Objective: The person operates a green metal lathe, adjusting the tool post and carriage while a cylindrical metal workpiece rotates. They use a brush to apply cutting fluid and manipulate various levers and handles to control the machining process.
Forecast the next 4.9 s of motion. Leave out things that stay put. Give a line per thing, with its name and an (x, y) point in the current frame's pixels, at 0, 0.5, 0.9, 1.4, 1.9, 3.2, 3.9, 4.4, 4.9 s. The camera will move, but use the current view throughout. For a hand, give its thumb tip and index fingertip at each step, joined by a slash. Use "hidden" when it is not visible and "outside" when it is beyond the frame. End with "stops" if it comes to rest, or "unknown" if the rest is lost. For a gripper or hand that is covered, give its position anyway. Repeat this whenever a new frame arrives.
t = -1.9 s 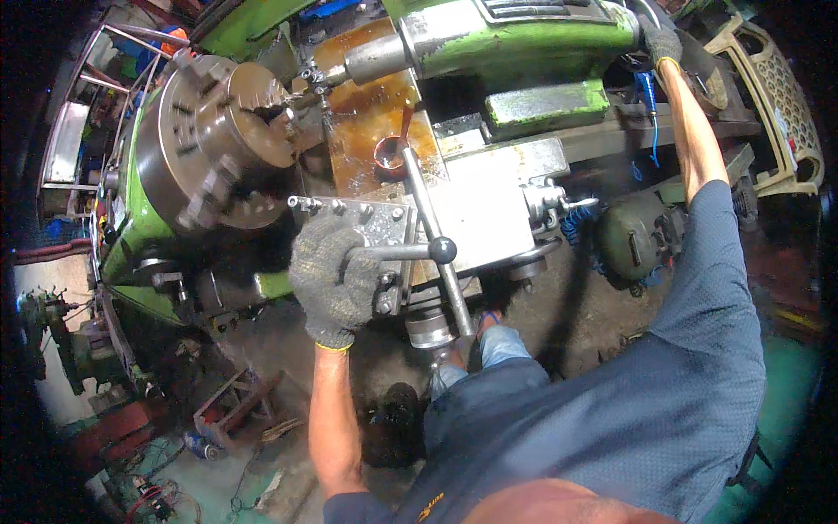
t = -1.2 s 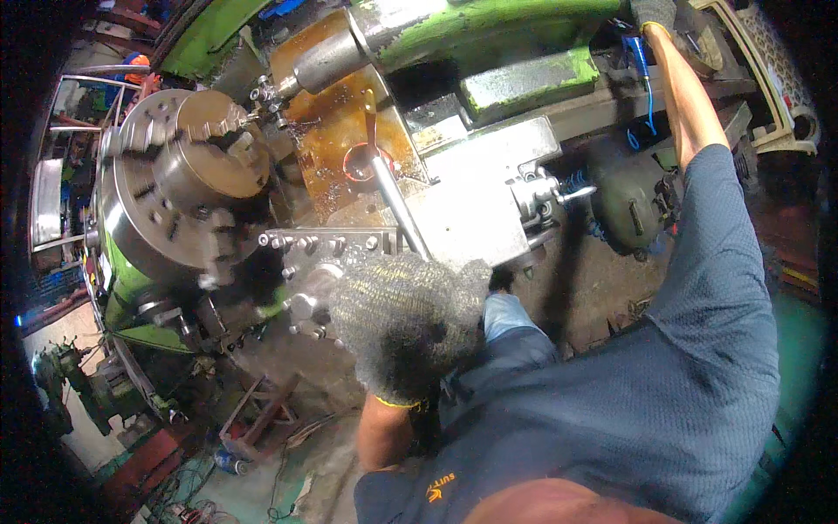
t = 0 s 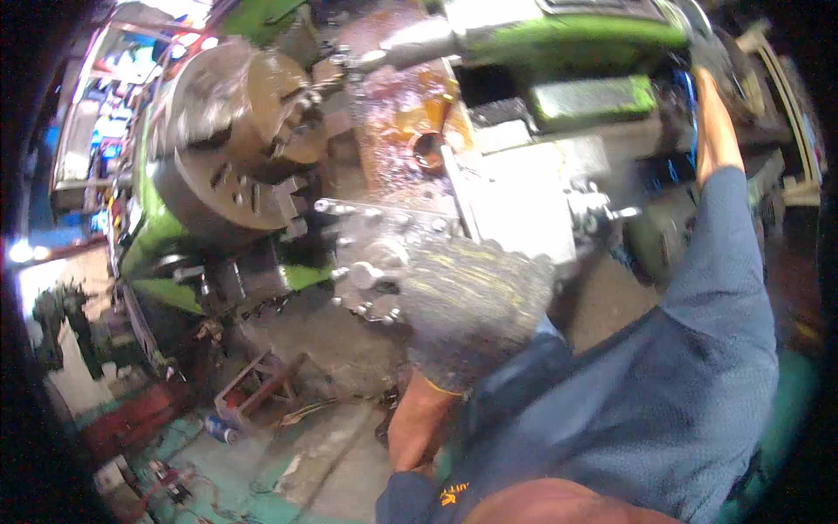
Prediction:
blue air blow gun: (686, 89) (686, 89) (707, 107) (735, 137) (480, 45) (427, 46) (366, 62) (381, 47) (364, 62)
left hand: (510, 329)/(486, 305) (500, 250)/(470, 227) (478, 239)/(446, 224) (467, 229)/(454, 237) (482, 190)/(453, 211) (478, 197)/(455, 218) (476, 204)/(451, 231) (476, 201)/(465, 221) (487, 211)/(461, 236)
right hand: (691, 25)/(702, 29) (716, 37)/(717, 34) (670, 78)/(664, 76) (716, 128)/(713, 112) (510, 69)/(489, 34) (449, 66)/(417, 31) (380, 85)/(389, 76) (394, 74)/(408, 68) (380, 85)/(394, 73)

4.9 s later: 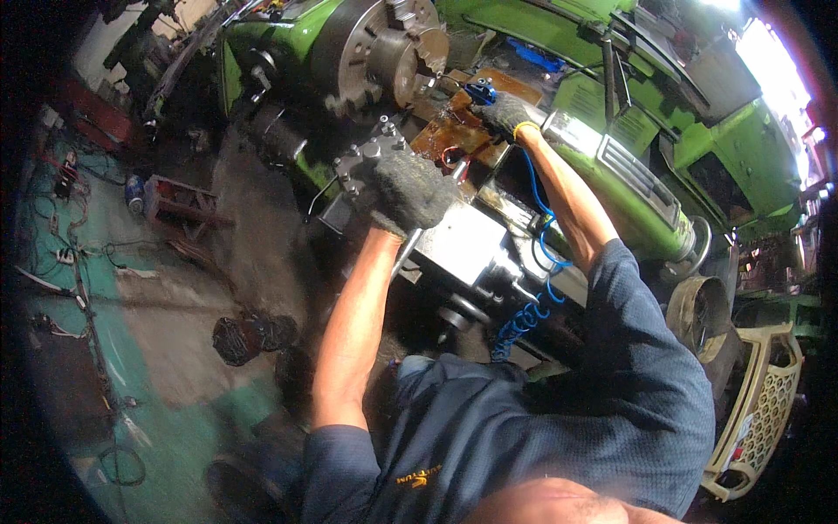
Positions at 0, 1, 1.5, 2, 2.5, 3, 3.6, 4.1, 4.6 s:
blue air blow gun: (479, 92) (591, 397) (676, 294) (647, 278) (643, 275) stops
round steel lathe chuck: (385, 55) (385, 55) (385, 55) (385, 55) (385, 55) (385, 55) (385, 55) (385, 55) (411, 57)
left hand: (456, 187)/(432, 189) (442, 178)/(426, 189) (450, 174)/(436, 179) (437, 205)/(443, 185) (321, 220)/(315, 213) (323, 203)/(320, 206) (313, 204)/(311, 205) (303, 14)/(307, 9) (258, 49)/(262, 39)
right hand: (473, 109)/(486, 113) (568, 391)/(582, 386) (663, 289)/(664, 295) (636, 299)/(649, 297) (520, 434)/(531, 427) (390, 439)/(397, 438) (442, 397)/(451, 394) (450, 78)/(480, 75) outside

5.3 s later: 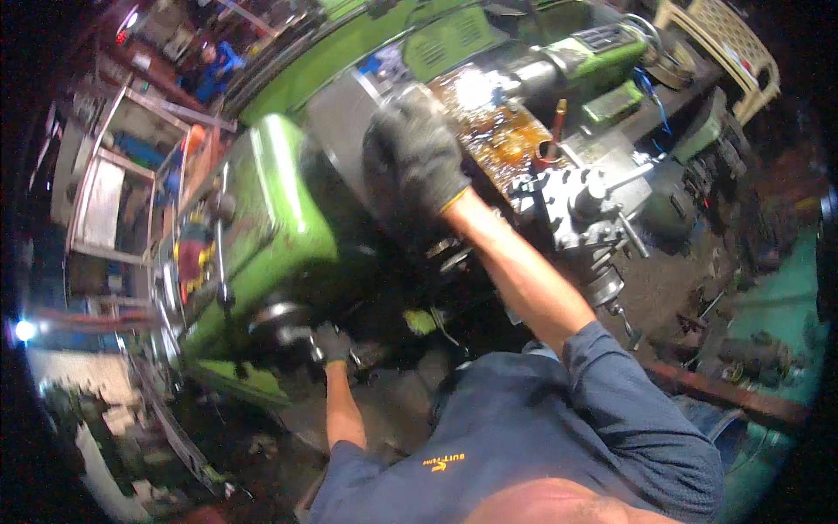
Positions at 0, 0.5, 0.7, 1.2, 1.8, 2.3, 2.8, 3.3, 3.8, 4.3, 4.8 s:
steel extension pipe: (615, 212) (615, 212) (615, 212) (615, 212) (583, 193) (666, 226) (556, 168) (572, 104) (529, 54) (524, 36) (577, 52)
T-handle chuck key: (348, 354) (360, 360) (332, 325) (406, 149) (409, 117) (410, 82) (390, 67) (386, 61) (352, 53) (367, 72) (404, 73)
round steel lathe chuck: (373, 151) (376, 152) (379, 155) (392, 155) stops
left hand: (337, 336)/(321, 327) (365, 353)/(354, 356) (342, 316)/(339, 318) (395, 151)/(414, 133) (403, 125)/(417, 105) (428, 90)/(424, 83) (406, 76)/(405, 72) (410, 64)/(408, 59) (391, 56)/(373, 49) (407, 66)/(379, 71) (417, 151)/(407, 140)
right hand: (375, 145)/(373, 130) (417, 221)/(422, 211) (431, 234)/(427, 225) (607, 254)/(612, 239) (603, 238)/(606, 238) (671, 270)/(670, 266) (593, 221)/(597, 220) (612, 140)/(631, 136) (603, 77)/(606, 70) (564, 35)/(560, 26) (613, 70)/(611, 65)

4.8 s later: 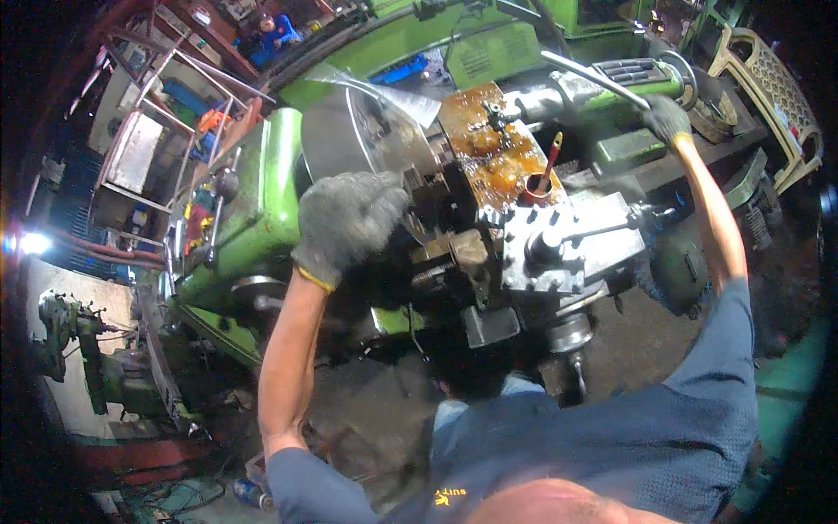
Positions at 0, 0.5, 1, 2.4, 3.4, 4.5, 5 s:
steel extension pipe: (605, 83) (598, 246) (591, 243) stops
T-handle chuck key: (373, 94) (349, 91) (370, 79) (365, 84) (369, 74) (365, 80) (362, 85)
left hand: (377, 167)/(374, 154) (360, 102)/(361, 63) (375, 92)/(365, 75) (371, 93)/(359, 71) (373, 88)/(361, 70) (422, 56)/(412, 52) (374, 91)/(369, 84)
right hand: (643, 108)/(645, 104) (613, 289)/(619, 292) (626, 280)/(623, 279) (467, 143)/(471, 137) (474, 139)/(477, 134) (463, 142)/(463, 136) (465, 147)/(467, 142)

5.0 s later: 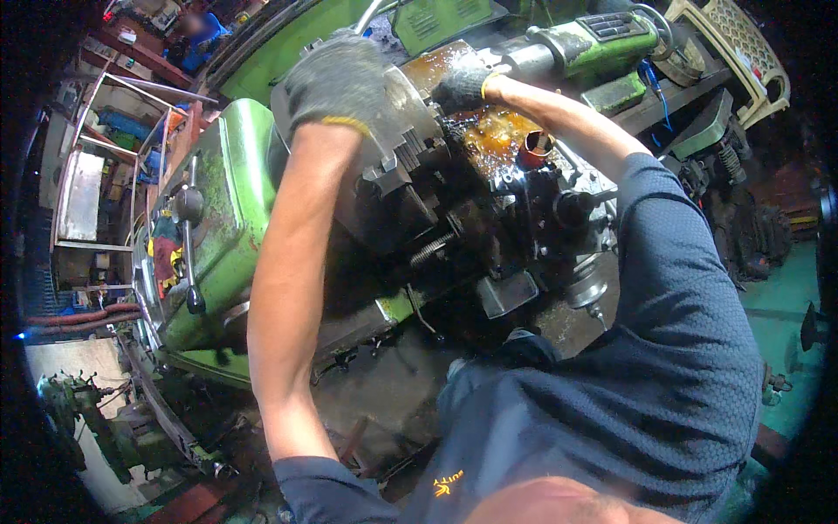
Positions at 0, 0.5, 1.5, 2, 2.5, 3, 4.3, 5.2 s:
T-handle chuck key: (343, 55) (350, 41) (408, 18) (445, 7) stops
small cylindrical metal workpiece: (435, 100) (443, 104) (693, 246) (707, 254) (721, 253) (722, 234) (713, 184) (729, 161)
left hand: (363, 60)/(352, 53) (373, 49)/(364, 47) (565, 134)/(560, 98) (582, 167)/(566, 150) (586, 182)/(546, 159) (556, 207)/(521, 185) (538, 231)/(498, 213) (589, 210)/(527, 201)
right hand: (450, 113)/(450, 107) (456, 112)/(453, 107) (708, 238)/(700, 234) (713, 253)/(703, 252) (724, 251)/(714, 249) (722, 235)/(716, 237) (714, 188)/(707, 187) (722, 172)/(722, 161)

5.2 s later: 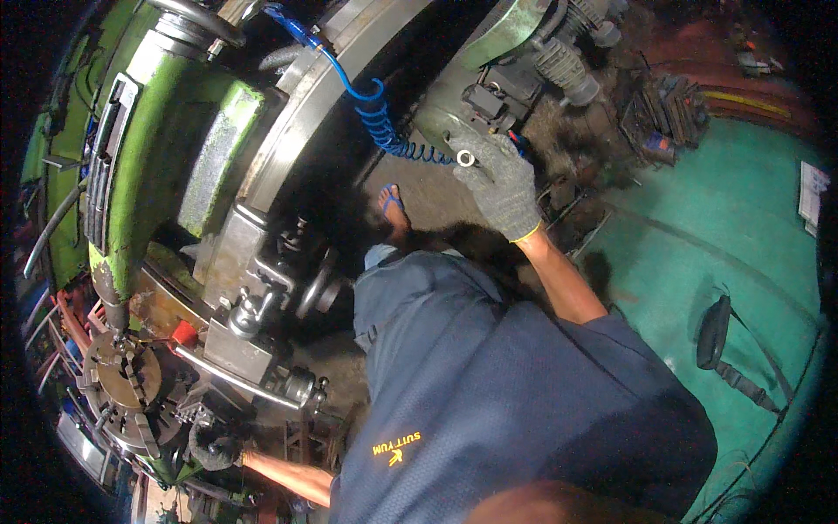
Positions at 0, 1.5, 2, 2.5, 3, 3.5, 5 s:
small cylindrical metal workpiece: (465, 159) (445, 159) outside hidden hidden hidden hidden
small cylindrical metal workpiece: hidden hidden hidden hidden hidden (135, 33) (214, 453)
left hand: (209, 449)/(193, 428) (212, 445)/(197, 426) (208, 421)/(202, 421) (197, 398)/(193, 406) (209, 396)/(209, 394) (211, 413)/(216, 412) (219, 445)/(208, 441)
right hand: (463, 167)/(458, 144) (450, 147)/(437, 140) outside (345, 185)/(357, 186) (126, 63)/(141, 26) (115, 68)/(118, 31) (221, 465)/(200, 464)

